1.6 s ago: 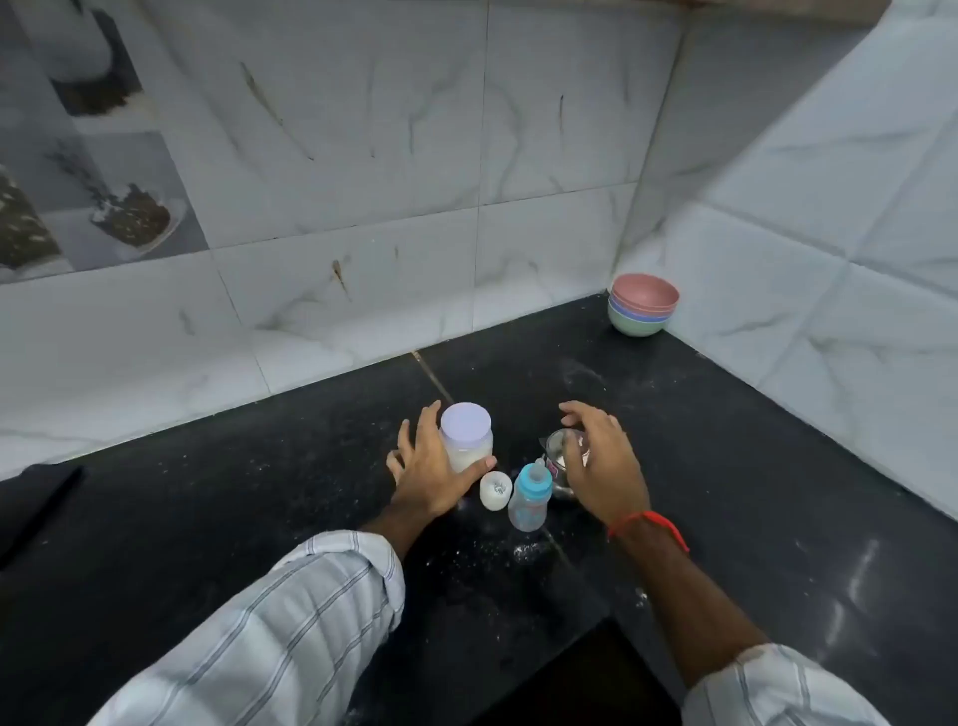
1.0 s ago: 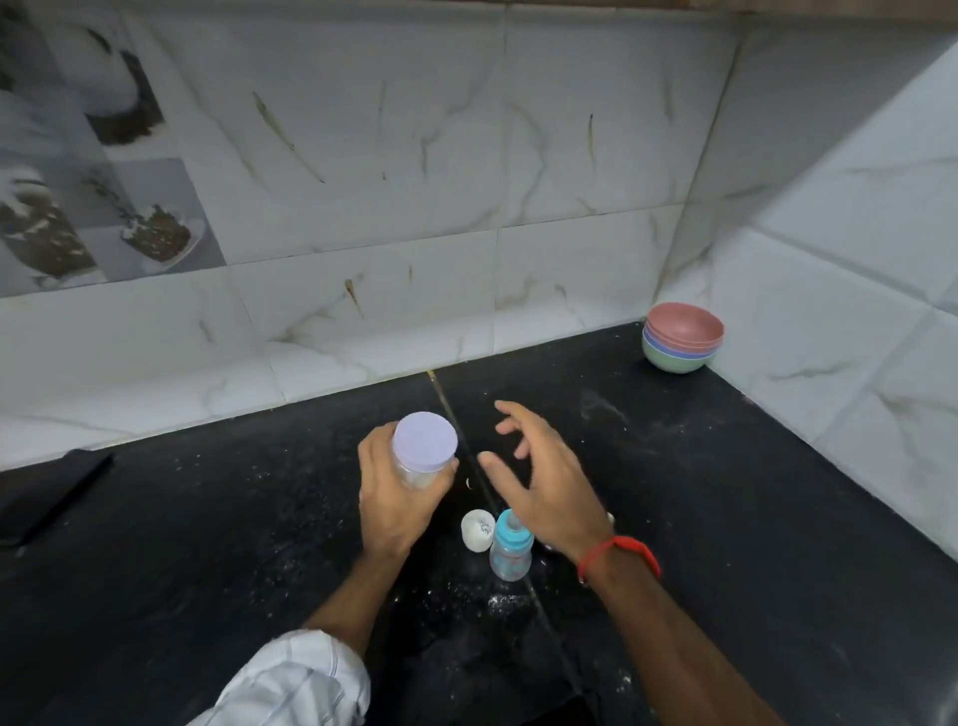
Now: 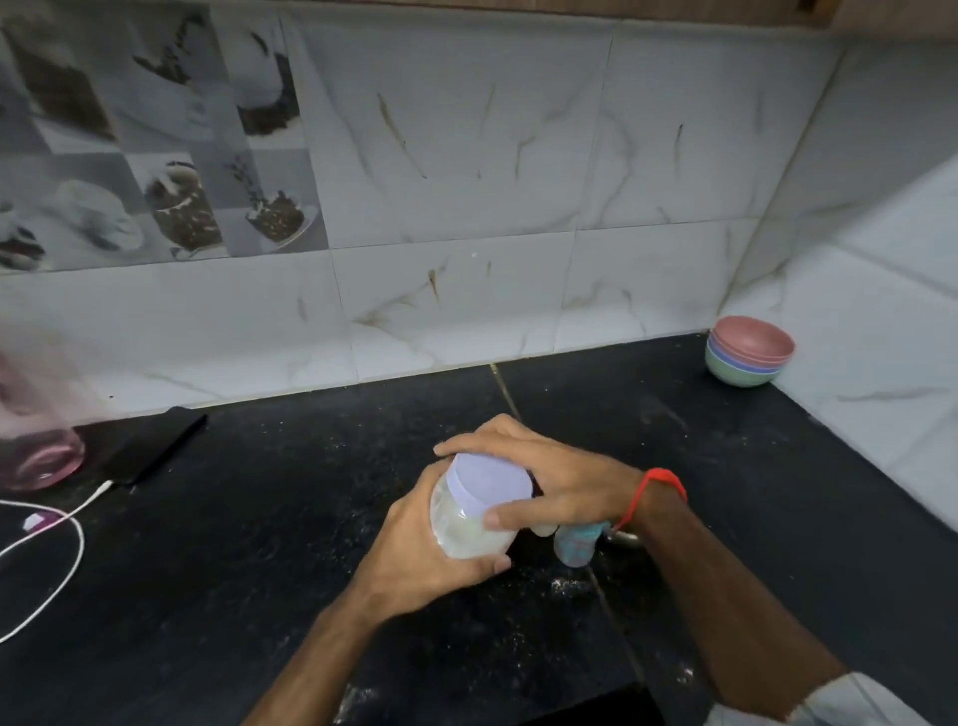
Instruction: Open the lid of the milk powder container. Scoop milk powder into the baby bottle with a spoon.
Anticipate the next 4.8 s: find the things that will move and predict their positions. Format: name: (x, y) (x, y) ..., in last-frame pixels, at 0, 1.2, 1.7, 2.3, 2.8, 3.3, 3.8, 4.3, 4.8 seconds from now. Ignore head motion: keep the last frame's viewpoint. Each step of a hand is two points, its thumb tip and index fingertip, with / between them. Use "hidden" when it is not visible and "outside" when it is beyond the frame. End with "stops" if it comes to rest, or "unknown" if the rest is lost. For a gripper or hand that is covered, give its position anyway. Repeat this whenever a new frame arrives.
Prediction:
clear milk powder jar: (467, 521) (392, 498) (334, 490) (377, 509) (398, 524) (430, 547) (450, 564) (453, 561) (441, 554)
lavender jar lid: (489, 482) (370, 434) (353, 526) hidden hidden (367, 540) stops
small plastic scoop: hidden hidden (356, 476) (400, 501) (422, 518) (454, 544) (485, 559) (500, 547) (504, 527)
small white plastic cup: (543, 530) (543, 530) (543, 530) (562, 520) (529, 521) (510, 564) stops
left hand: (506, 567)/(470, 461) (425, 553)/(413, 458) (366, 545)/(336, 463) (407, 571)/(380, 475) (429, 590)/(402, 488) (455, 613)/(434, 510) (479, 627)/(459, 509) (481, 626)/(456, 510) (469, 620)/(438, 512)
right hand: (482, 511)/(445, 449) (422, 515)/(408, 461) (364, 587)/(393, 563) (499, 519)/(517, 496) (530, 537)/(520, 531) (518, 597)/(505, 585) (475, 559)/(481, 540) (474, 558)/(478, 555) (529, 537)/(529, 546)

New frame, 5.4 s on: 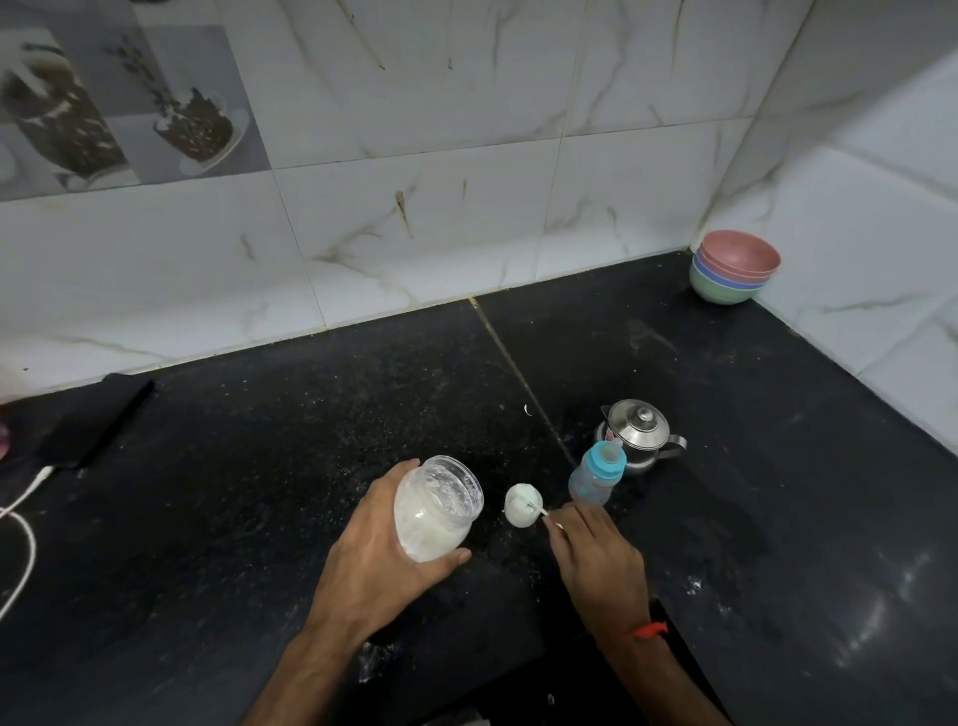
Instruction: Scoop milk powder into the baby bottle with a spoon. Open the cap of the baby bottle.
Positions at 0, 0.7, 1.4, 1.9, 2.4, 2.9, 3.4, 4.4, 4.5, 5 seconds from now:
clear milk powder jar: (437, 509) (443, 507) (466, 503) (446, 417) stops
small plastic scoop: (533, 504) (542, 500) (488, 488) (455, 411) stops
clear baby bottle: (590, 485) (590, 485) (590, 485) (590, 485) (590, 485) (578, 492) (555, 564) (452, 545) (443, 549) (445, 552)
blue nipple cap: (606, 458) (606, 458) (606, 458) (606, 458) (606, 458) (601, 466) (580, 515) (570, 513) stops
left hand: (472, 564)/(420, 461) (479, 562)/(425, 455) (503, 559)/(461, 469) (474, 452)/(432, 395) (522, 528)/(496, 475) (584, 550)/(554, 471) (584, 577)/(574, 527) (494, 565)/(462, 537) (485, 568)/(452, 539) (485, 570)/(452, 533)
right hand: (555, 523)/(555, 525) (556, 518)/(553, 518) (519, 473)/(520, 451) (553, 503)/(546, 493) (587, 481)/(623, 437) (584, 479)/(614, 440) (541, 517)/(551, 497) (556, 533)/(560, 486) (553, 530)/(559, 482) (515, 531)/(526, 482)

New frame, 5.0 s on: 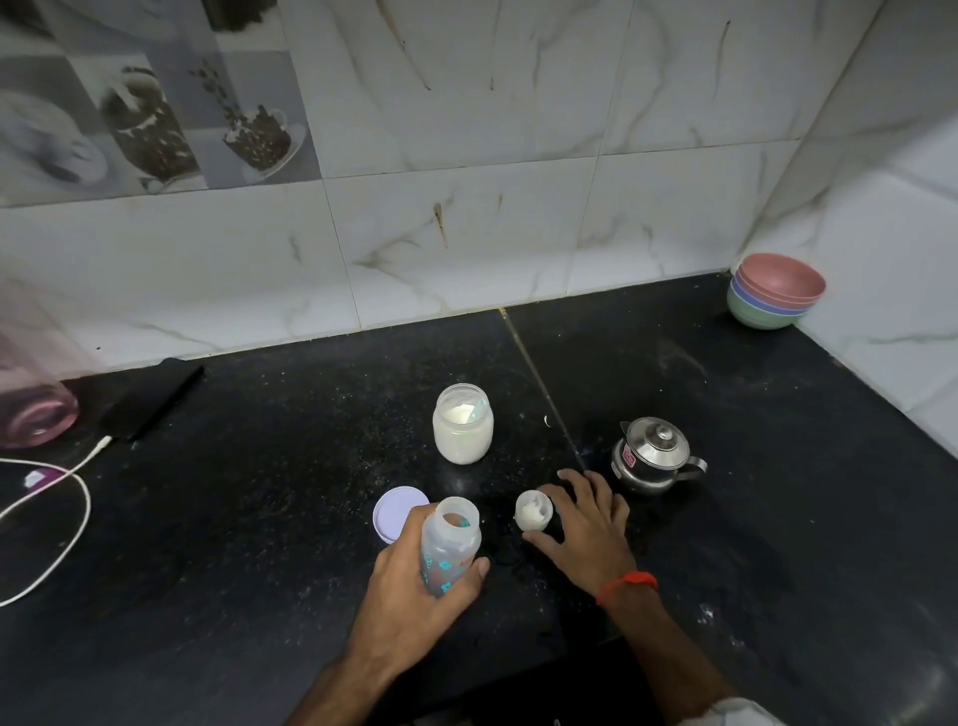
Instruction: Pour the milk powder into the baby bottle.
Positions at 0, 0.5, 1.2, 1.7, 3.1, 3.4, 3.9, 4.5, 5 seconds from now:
small white plastic cup: (533, 512) (538, 466) (526, 541) (530, 541) (540, 446) (540, 442) (548, 434) (565, 425) (545, 438)
clear baby bottle: (449, 546) (474, 532) (439, 540) (447, 542) (521, 501) (525, 497) stops
left hand: (486, 568)/(457, 529) (507, 555)/(476, 509) (474, 559)/(442, 520) (482, 560)/(451, 520) (559, 513)/(526, 459) (565, 508)/(532, 452) (573, 502)/(541, 446) (575, 502)/(545, 445) (570, 502)/(539, 451)
right hand: (523, 538)/(539, 491) (540, 492)/(545, 438) (526, 563)/(511, 518) (526, 566)/(523, 515) (560, 472)/(535, 418) (566, 468)/(538, 414) (586, 472)/(546, 411) (593, 461)/(558, 411) (580, 469)/(549, 420)

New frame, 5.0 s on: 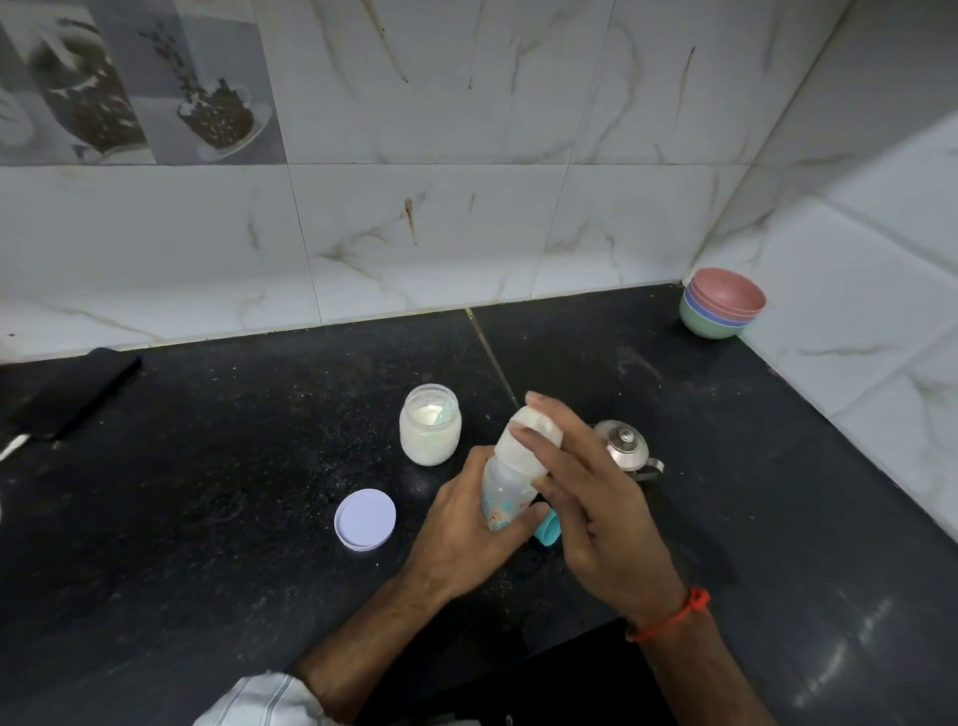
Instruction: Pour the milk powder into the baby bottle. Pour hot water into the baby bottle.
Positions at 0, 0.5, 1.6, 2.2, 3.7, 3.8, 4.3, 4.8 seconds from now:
small white plastic cup: (527, 442) (566, 428) (469, 511) stops
clear baby bottle: (506, 494) (497, 489) (425, 507) (516, 488) (562, 514) (561, 514) (558, 517) (553, 522)
small steel kettle: (623, 448) (623, 448) (623, 448) (659, 462) (848, 530) (859, 537) (863, 541) (856, 532)
left hand: (544, 504)/(513, 453) (529, 508)/(500, 459) (467, 523)/(434, 480) (552, 504)/(517, 462) (594, 531)/(564, 482) (594, 531)/(562, 481) (588, 536)/(557, 486) (582, 541)/(553, 490)
right hand: (556, 471)/(529, 423) (573, 449)/(580, 399) (601, 462)/(635, 450) (640, 456)/(648, 484) (640, 447)/(648, 443) (638, 447)/(646, 443) (637, 449)/(641, 438) (645, 442)/(638, 428)

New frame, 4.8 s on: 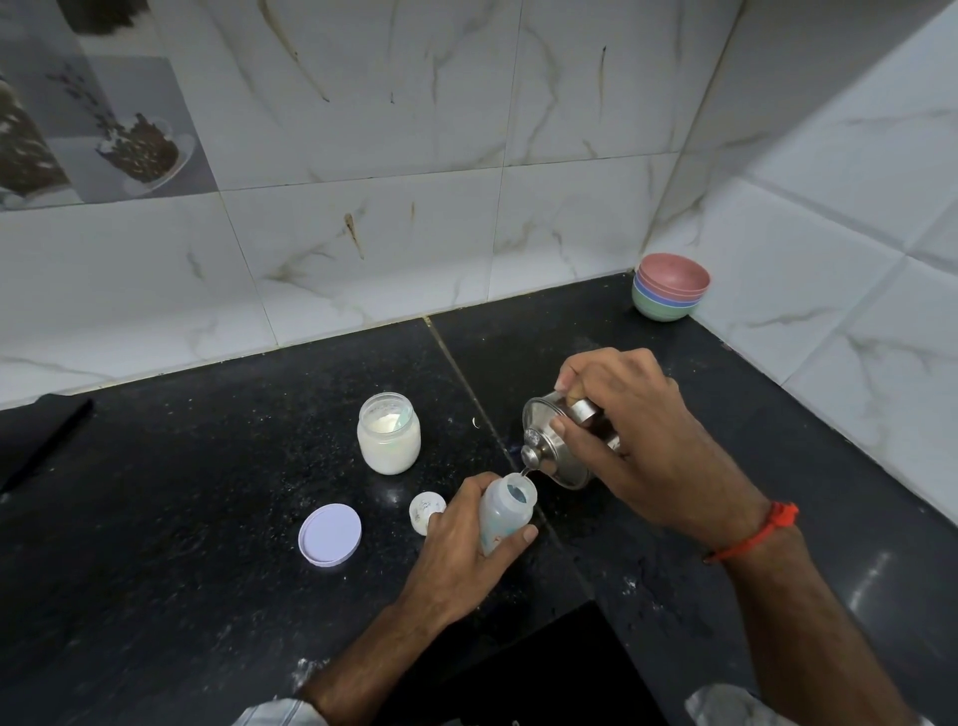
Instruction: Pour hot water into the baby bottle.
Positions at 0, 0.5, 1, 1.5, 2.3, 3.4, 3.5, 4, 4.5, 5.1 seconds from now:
clear baby bottle: (506, 512) (502, 516) (500, 522) (500, 525) (503, 520) (505, 523) (506, 523) (508, 521) (500, 519) (457, 513)
small steel kettle: (560, 440) (561, 439) (563, 439) (566, 436) (568, 438) (561, 441) (561, 441) (559, 450) (564, 469) (591, 467)
left hand: (534, 526)/(505, 481) (529, 532)/(500, 488) (529, 538)/(502, 494) (526, 541)/(498, 498) (529, 537)/(501, 495) (534, 542)/(506, 495) (533, 541)/(507, 495) (535, 540)/(507, 492) (529, 533)/(504, 488) (487, 528)/(458, 485)
right hand: (560, 419)/(558, 408) (562, 419)/(557, 405) (563, 422)/(561, 408) (566, 425)/(563, 406) (567, 426)/(565, 410) (561, 433)/(562, 417) (564, 431)/(564, 419) (560, 440)/(558, 428) (585, 443)/(587, 440) (620, 462)/(628, 475)

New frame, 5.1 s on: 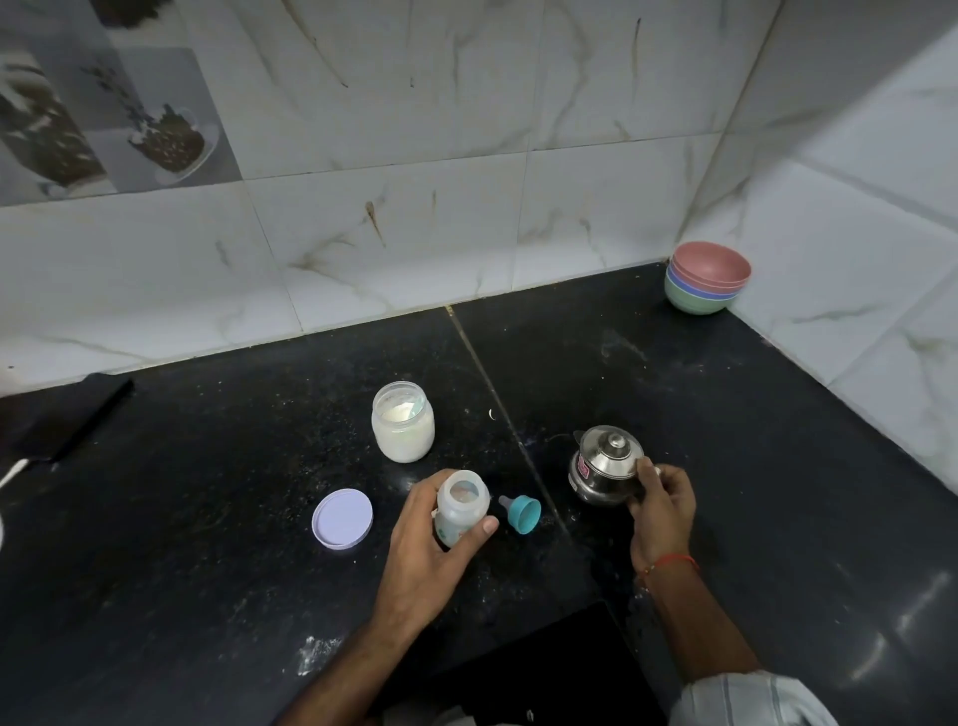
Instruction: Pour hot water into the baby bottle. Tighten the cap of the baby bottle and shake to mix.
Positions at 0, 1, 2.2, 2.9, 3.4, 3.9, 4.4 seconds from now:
clear baby bottle: (461, 506) (453, 510) (479, 516) (493, 515) (493, 510) (542, 557) (570, 553)
blue nipple cap: (519, 512) (526, 479) (511, 488) (530, 481) (523, 474) (591, 522) (639, 512)
left hand: (491, 522)/(464, 477) (484, 526)/(459, 477) (514, 544)/(512, 487) (538, 539)/(530, 474) (535, 526)/(515, 461) (581, 578)/(578, 514) (606, 572)/(616, 510)
right hand: (639, 461)/(646, 476) (506, 492)/(522, 473) (515, 506)/(514, 462) (509, 502)/(531, 461) (548, 497)/(560, 440) (550, 534)/(558, 440) (573, 522)/(575, 434)

